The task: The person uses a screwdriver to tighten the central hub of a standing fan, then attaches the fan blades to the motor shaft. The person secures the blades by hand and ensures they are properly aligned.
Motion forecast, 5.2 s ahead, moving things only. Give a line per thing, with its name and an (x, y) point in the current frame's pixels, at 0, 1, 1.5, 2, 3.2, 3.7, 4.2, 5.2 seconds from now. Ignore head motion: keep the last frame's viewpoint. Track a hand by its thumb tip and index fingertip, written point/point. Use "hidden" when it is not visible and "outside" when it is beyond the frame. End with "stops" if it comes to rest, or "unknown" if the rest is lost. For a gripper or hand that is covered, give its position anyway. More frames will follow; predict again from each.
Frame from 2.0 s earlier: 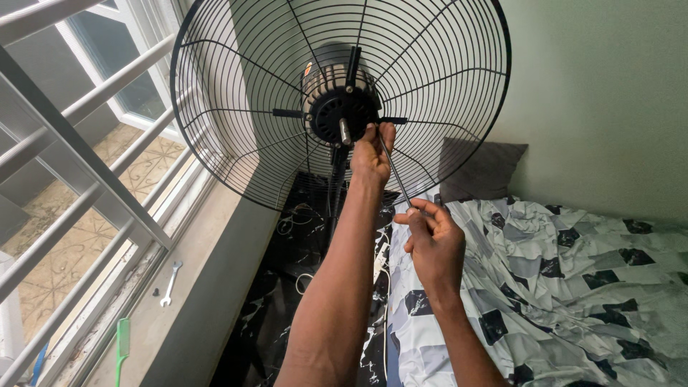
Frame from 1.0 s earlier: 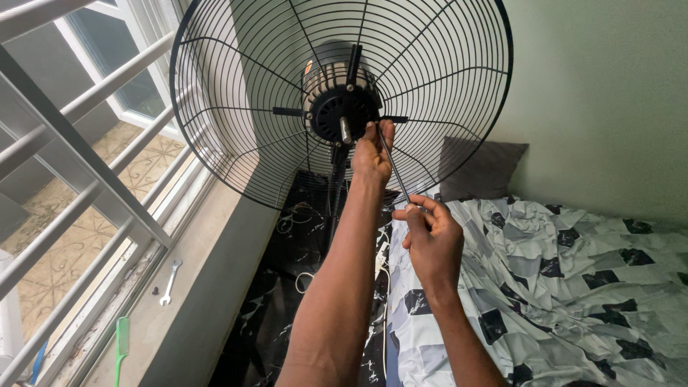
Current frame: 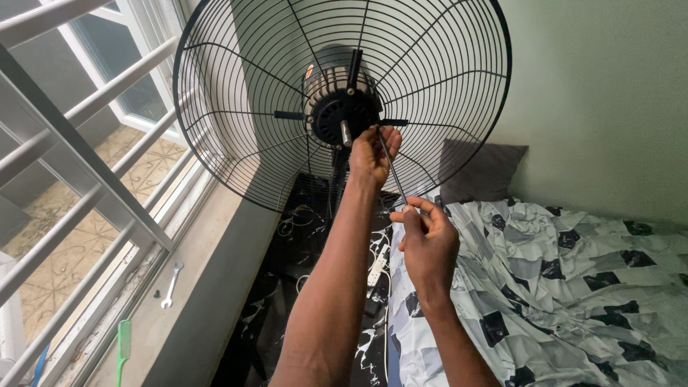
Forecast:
left hand: (372, 126)/(381, 129) (377, 129)/(389, 131) (386, 126)/(393, 128) (375, 124)/(383, 125) (374, 127)/(381, 127) (371, 129)/(378, 128) (372, 129)/(378, 128) (372, 123)/(378, 126)
right hand: (407, 208)/(406, 202) (420, 198)/(413, 203) (417, 209)/(408, 211) (419, 210)/(404, 212) (423, 218)/(412, 219) (418, 214)/(408, 222) (418, 212)/(408, 227) (420, 219)/(424, 212)

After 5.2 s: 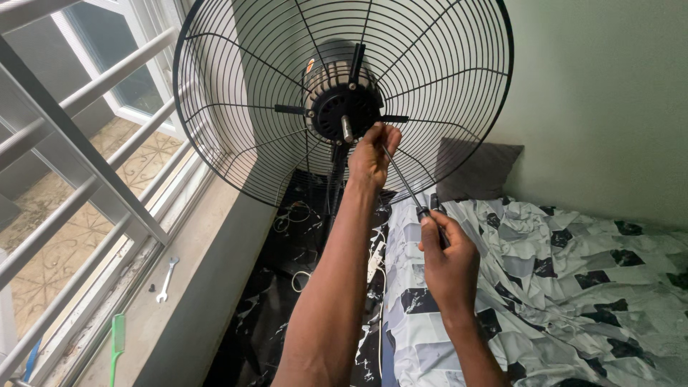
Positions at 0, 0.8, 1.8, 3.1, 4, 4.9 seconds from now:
black-handled screwdriver: (410, 192) (391, 239) (363, 225) (377, 249) stops
small silver screw: (377, 129) (390, 170) (386, 152) (397, 132) (400, 125) (402, 125)
left hand: (377, 123)/(383, 126) (379, 159)/(386, 171) (382, 149)/(384, 159) (361, 181)/(371, 185) stops
right hand: (425, 220)/(429, 213) (399, 176)/(398, 162) (390, 157)/(391, 153) (396, 138)/(399, 135) (400, 130)/(389, 143) (402, 129)/(387, 141)

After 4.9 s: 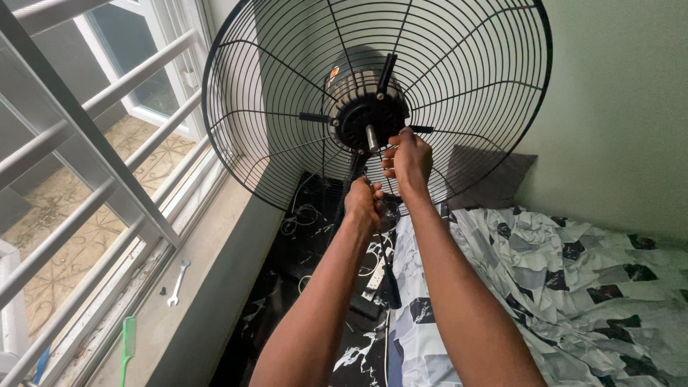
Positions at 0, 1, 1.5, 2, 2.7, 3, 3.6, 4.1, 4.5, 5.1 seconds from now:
black-handled screwdriver: (383, 247) (412, 197) (415, 193) (437, 199) (420, 192) (418, 196) stops
small silver screw: (407, 127) (425, 151) stops
left hand: (363, 178)/(375, 184) (313, 160)/(305, 151) (256, 113)/(240, 100) (296, 162)/(276, 148) (392, 155)/(408, 155) (401, 152)/(414, 145) (395, 154)/(411, 150) (407, 150)/(417, 149) stops
right hand: (407, 130)/(391, 142) (408, 215)/(406, 220) (409, 210)/(405, 212) (421, 217)/(417, 208) (431, 221)/(419, 206) (429, 223)/(419, 208) (423, 227)/(421, 209) (436, 217)/(420, 212) (426, 233)/(423, 224) (426, 226)/(416, 225)

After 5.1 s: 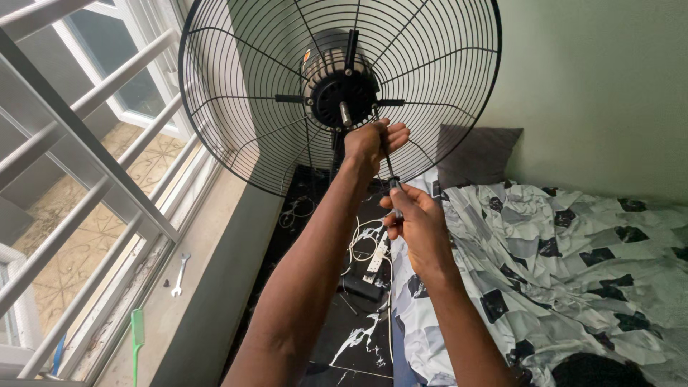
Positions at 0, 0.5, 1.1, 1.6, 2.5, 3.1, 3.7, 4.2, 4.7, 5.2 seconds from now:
left hand: (383, 122)/(390, 122) (385, 128)/(393, 125) (389, 139)/(402, 131) (374, 140)/(384, 134) (377, 132)/(380, 132) (377, 134)/(385, 134) (373, 133)/(383, 129) (351, 128)/(360, 135) (337, 103)/(351, 115) (335, 105)/(346, 122)
right hand: (398, 193)/(390, 194) (404, 184)/(404, 186) (412, 185)/(399, 187) (394, 183)/(384, 188) (381, 179)/(388, 178) (388, 182)/(391, 183) (402, 175)/(380, 185) (387, 186)/(392, 182) (394, 184)/(382, 195) (393, 192)/(386, 199)

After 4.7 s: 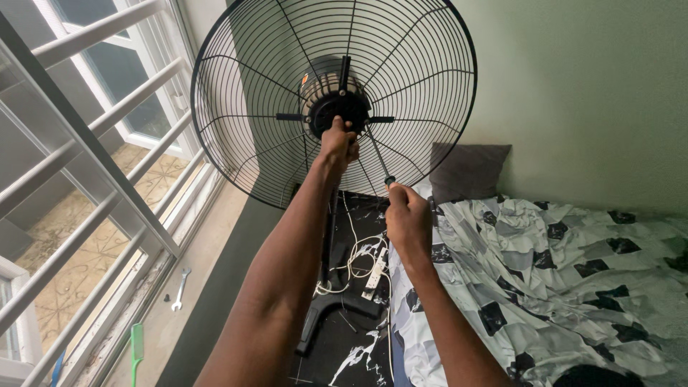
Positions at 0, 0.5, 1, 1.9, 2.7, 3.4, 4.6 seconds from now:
right hand: (391, 184)/(381, 195) (390, 191)/(384, 199) (392, 200)/(401, 188) (391, 200)/(403, 182) (389, 192)/(400, 175) (389, 191)/(401, 176) (371, 183)/(376, 182)

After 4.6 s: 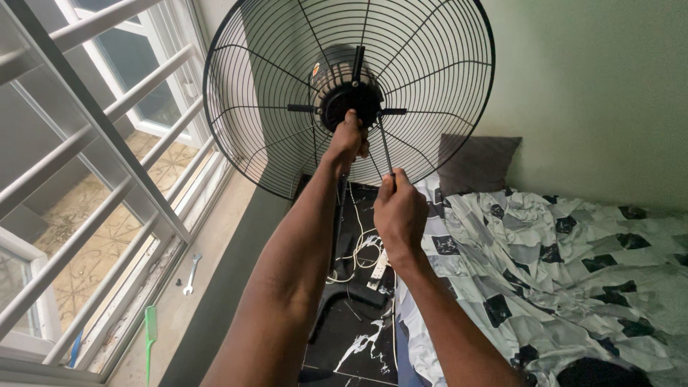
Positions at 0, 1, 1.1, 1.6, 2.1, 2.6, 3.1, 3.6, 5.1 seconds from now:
black-handled screwdriver: (389, 166) (399, 163) (397, 166) (400, 163) (403, 162) (401, 163) (395, 164) (386, 159) (305, 187)
left hand: (352, 110)/(361, 126) (357, 113)/(362, 131) (356, 117)/(355, 133) (356, 112)/(349, 125) (357, 115)/(347, 125) (353, 112)/(343, 121) (341, 101)/(355, 116) (350, 112)/(350, 124) (285, 139)/(310, 154)
right hand: (386, 176)/(390, 176) (401, 173)/(397, 176) (398, 174)/(399, 174) (399, 172)/(403, 167) (401, 171)/(403, 166) (400, 172)/(402, 167) (395, 176)/(397, 170) (389, 166)/(384, 164) (303, 207)/(297, 211)

